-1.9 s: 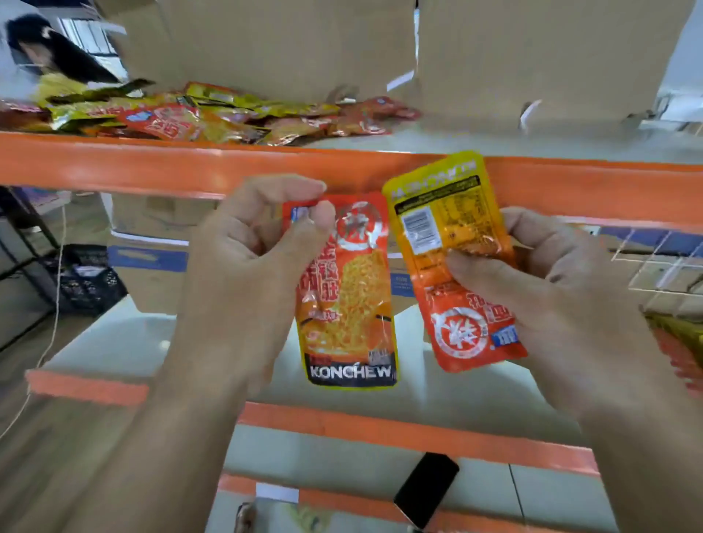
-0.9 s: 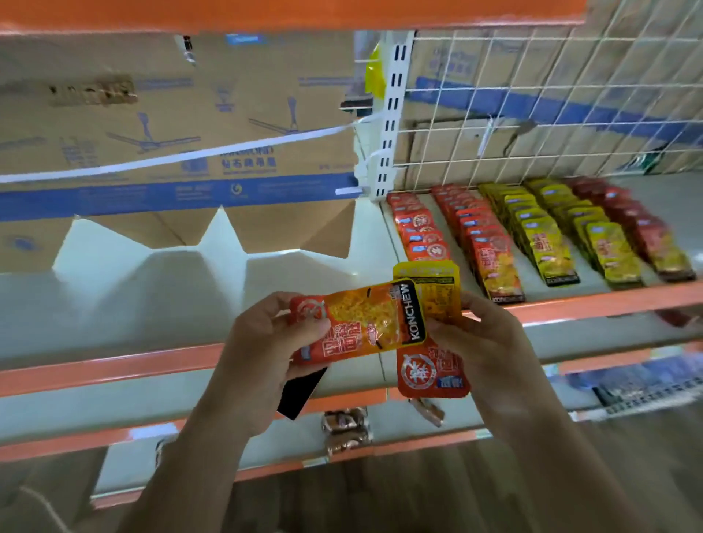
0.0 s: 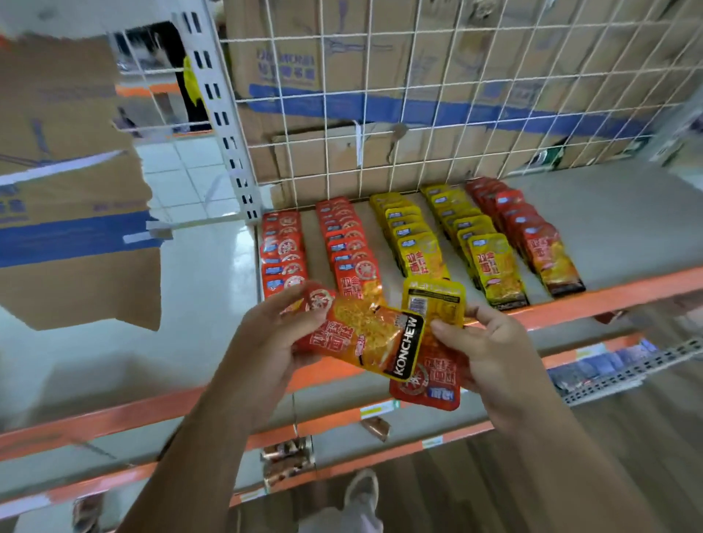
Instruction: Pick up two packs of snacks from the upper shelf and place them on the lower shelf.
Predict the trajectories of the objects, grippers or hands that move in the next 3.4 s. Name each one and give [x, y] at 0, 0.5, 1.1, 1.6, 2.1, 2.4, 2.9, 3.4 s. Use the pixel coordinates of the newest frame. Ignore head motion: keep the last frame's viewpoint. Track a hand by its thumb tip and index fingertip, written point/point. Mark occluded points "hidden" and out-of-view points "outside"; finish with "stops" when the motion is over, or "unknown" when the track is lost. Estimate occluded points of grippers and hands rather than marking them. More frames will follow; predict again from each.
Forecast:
red KONCHEW snack pack: [360, 334] [427, 289] [520, 272] [530, 250] [542, 220] [553, 198] [548, 192] [548, 194]
red KONCHEW snack pack: [432, 343] [489, 277] [590, 216] [571, 231] [573, 210] [576, 195] [536, 194] [529, 196]
left hand: [328, 313]/[330, 286] [420, 250]/[422, 248] [497, 234]/[486, 230] [503, 234]/[506, 219] [529, 204]/[501, 195] [532, 188]/[528, 184] [531, 178]/[521, 177] [530, 181]/[521, 179]
right hand: [426, 322]/[431, 312] [494, 268]/[498, 262] [621, 200]/[579, 218] [564, 242]/[570, 210] [570, 217]/[567, 190] [570, 195]/[570, 177] [541, 183]/[529, 174] [540, 199]/[525, 184]

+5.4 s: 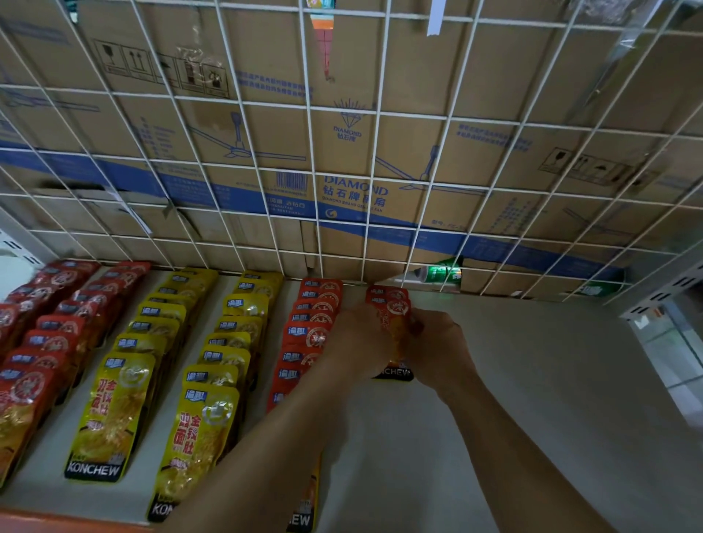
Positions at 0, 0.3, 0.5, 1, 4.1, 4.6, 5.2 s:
right hand: [401, 318]/[394, 337] [412, 328]/[405, 344] [427, 332]/[417, 333] [237, 329]/[250, 289] unknown

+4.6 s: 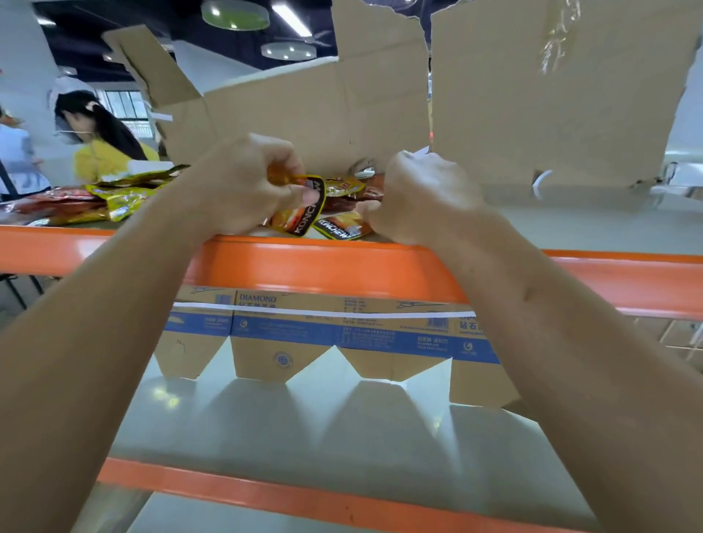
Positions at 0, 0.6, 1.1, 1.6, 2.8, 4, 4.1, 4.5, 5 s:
red KONCHEW snack pack: [291, 206] [285, 206] [294, 206] [308, 214] [581, 531] outside outside outside outside
red KONCHEW snack pack: [346, 225] [345, 223] [375, 175] [407, 160] outside outside outside outside outside
left hand: [319, 193]/[303, 189] [295, 172]/[300, 177] [307, 173]/[293, 186] [311, 155]/[302, 170] [582, 483]/[552, 482] outside outside outside outside
right hand: [367, 203]/[394, 204] [341, 212]/[390, 216] [379, 155]/[384, 144] [402, 132]/[405, 125] [628, 502]/[616, 479] outside outside outside outside

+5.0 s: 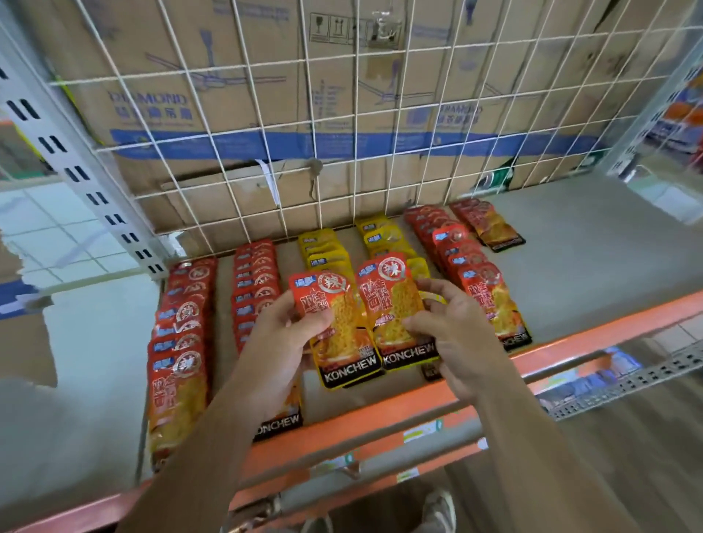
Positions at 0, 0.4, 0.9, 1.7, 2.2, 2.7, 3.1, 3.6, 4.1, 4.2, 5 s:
red KONCHEW snack pack: [337, 327] [431, 314] [465, 312] [464, 311] [465, 312] [453, 297] [465, 298] [469, 297] [465, 290] [462, 288] [460, 276]
red KONCHEW snack pack: [397, 312] [482, 291] [516, 297] [508, 303] [511, 298] [506, 300] [510, 297] [508, 291] [501, 287] [501, 285] [510, 283]
left hand: [333, 312]/[338, 294] [424, 299]/[422, 281] [460, 297]/[459, 280] [459, 295]/[451, 277] [460, 296]/[453, 279] [446, 282]/[446, 265] [458, 284]/[455, 268] [462, 282]/[456, 266] [457, 275]/[453, 259] [455, 274]/[450, 258] [453, 263]/[447, 248]
right hand: [400, 325]/[406, 289] [470, 291]/[474, 286] [506, 299]/[512, 289] [499, 307]/[504, 284] [508, 296]/[510, 289] [509, 296]/[511, 296] [488, 302]/[500, 287] [482, 298]/[491, 284] [479, 295]/[482, 282] [478, 293]/[482, 280] [486, 296]/[482, 278]

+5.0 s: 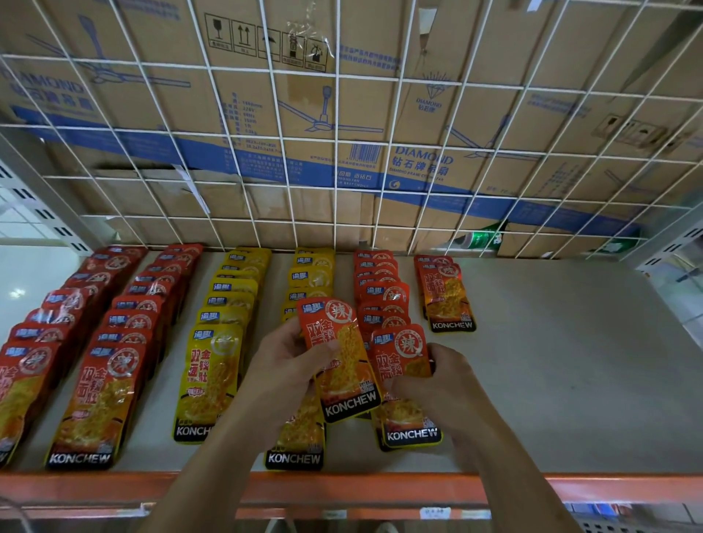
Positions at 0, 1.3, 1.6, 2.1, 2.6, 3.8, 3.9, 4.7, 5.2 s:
red KONCHEW snack pack: [341, 358] [335, 370] [335, 366] [340, 372] [340, 377] [328, 370] [329, 369] [364, 354] [451, 324]
red KONCHEW snack pack: [404, 385] [404, 383] [406, 387] [408, 392] [399, 402] [396, 412] stops
left hand: [338, 339]/[340, 319] [332, 350]/[334, 327] [333, 347]/[334, 328] [342, 354]/[342, 331] [340, 358]/[340, 336] [332, 349]/[330, 330] [328, 348]/[329, 329] [364, 334]/[363, 316] [459, 300]/[449, 293]
right hand: [380, 387]/[392, 361] [384, 382]/[393, 357] [384, 381]/[396, 359] [385, 387]/[398, 355] [376, 406]/[402, 344] [391, 315]/[413, 329] [393, 317]/[411, 328] [426, 317]/[422, 324] [459, 318]/[457, 308]

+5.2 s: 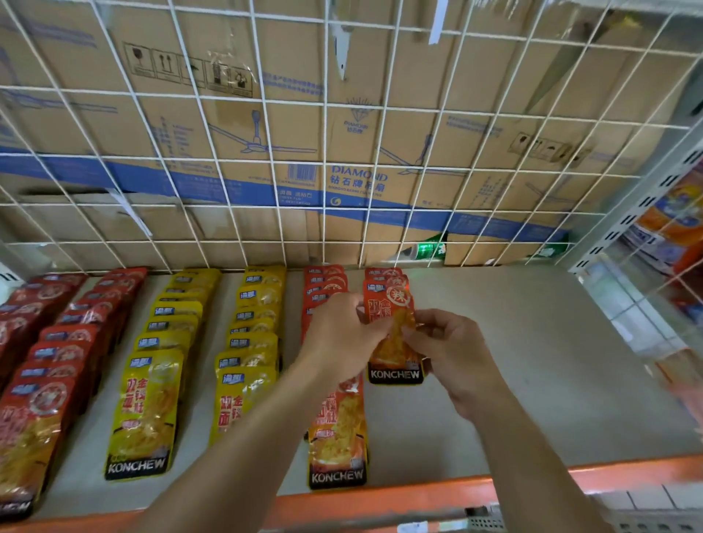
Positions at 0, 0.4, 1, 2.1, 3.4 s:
red KONCHEW snack pack: [392, 334] [408, 314] [404, 313] hidden hidden
left hand: [397, 310]/[389, 304] [409, 294]/[397, 301] [397, 294]/[391, 305] [228, 364]/[201, 310] unknown
right hand: [400, 327]/[399, 318] [409, 307]/[408, 300] [402, 301]/[396, 301] [291, 334]/[289, 268] unknown

